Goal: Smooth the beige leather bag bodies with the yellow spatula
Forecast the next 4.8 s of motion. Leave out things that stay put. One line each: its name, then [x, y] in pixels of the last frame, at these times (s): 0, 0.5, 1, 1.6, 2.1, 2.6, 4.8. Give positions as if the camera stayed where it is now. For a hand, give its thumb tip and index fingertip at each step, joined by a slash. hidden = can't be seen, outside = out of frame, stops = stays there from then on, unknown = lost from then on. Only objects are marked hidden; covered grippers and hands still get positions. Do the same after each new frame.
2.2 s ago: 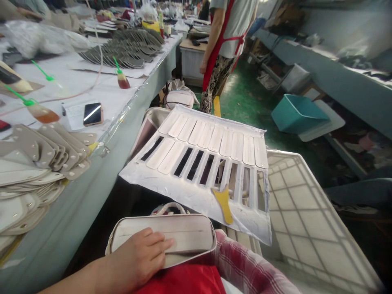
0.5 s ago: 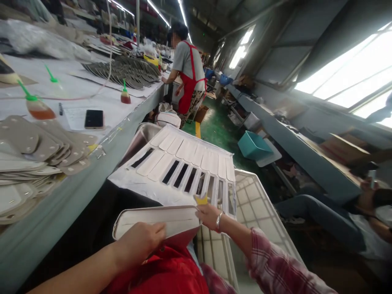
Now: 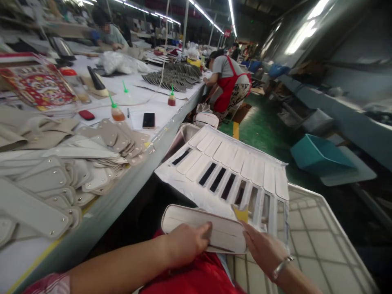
left hand: [198, 249]/[201, 245] [199, 249]/[196, 245] [188, 241]/[188, 237] [170, 222]/[164, 231] [165, 223]/[156, 237] [170, 217]/[165, 219] [170, 219]/[163, 225]
right hand: [244, 233]/[238, 222] [216, 255]/[210, 217] [208, 243]/[201, 236] [208, 248]/[202, 242] [202, 250]/[198, 245] [198, 257]/[196, 247] [241, 230]/[245, 245]

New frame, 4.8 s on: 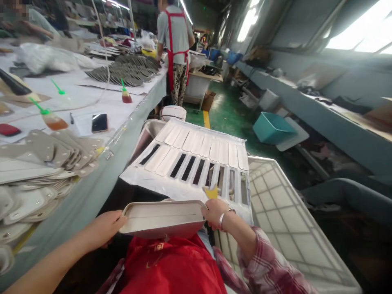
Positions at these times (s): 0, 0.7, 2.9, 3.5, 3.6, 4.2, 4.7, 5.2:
left hand: [127, 218]/[121, 226] [125, 211]/[119, 223] [126, 208]/[120, 224] [131, 210]/[115, 224] [133, 215]/[119, 226] [179, 226]/[193, 218] [186, 240]/[192, 217] [188, 238]/[194, 216]
right hand: [199, 206]/[204, 218] [203, 214]/[203, 223] [202, 210]/[202, 221] [198, 208]/[203, 222] [202, 204]/[203, 222] [198, 215]/[203, 222] [200, 210]/[203, 218] [194, 212]/[200, 216]

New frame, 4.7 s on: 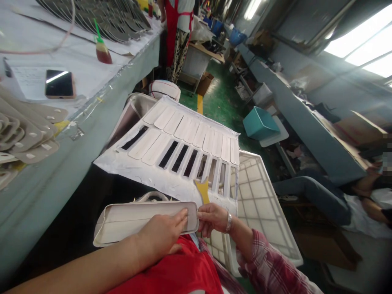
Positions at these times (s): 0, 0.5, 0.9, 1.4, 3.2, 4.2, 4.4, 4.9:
beige leather bag body: [147, 223] [145, 222] [151, 224] [149, 216] [158, 224] [147, 223] stops
left hand: [180, 247]/[187, 220] [182, 245]/[188, 218] [92, 215]/[82, 228] [108, 214]/[99, 221] [165, 215]/[172, 213] [124, 213]/[139, 212] [116, 215]/[129, 216] [100, 215]/[116, 215]
right hand: [197, 215]/[198, 221] [189, 214]/[196, 220] [189, 217]/[197, 222] [188, 210]/[197, 214] [182, 206]/[185, 205] [154, 209]/[159, 205] [144, 211]/[150, 204] [117, 212]/[125, 204]

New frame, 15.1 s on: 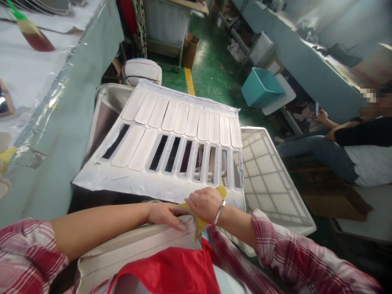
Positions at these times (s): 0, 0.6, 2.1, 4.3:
beige leather bag body: [140, 252] [139, 250] [146, 261] [148, 265]
yellow spatula: [207, 209] [206, 206] [216, 249] hidden
left hand: [184, 230]/[199, 221] [186, 212]/[184, 222] [192, 256]/[189, 217] [195, 245]/[204, 222]
right hand: [185, 199]/[192, 204] [182, 206]/[189, 207] [205, 228]/[205, 227] unknown

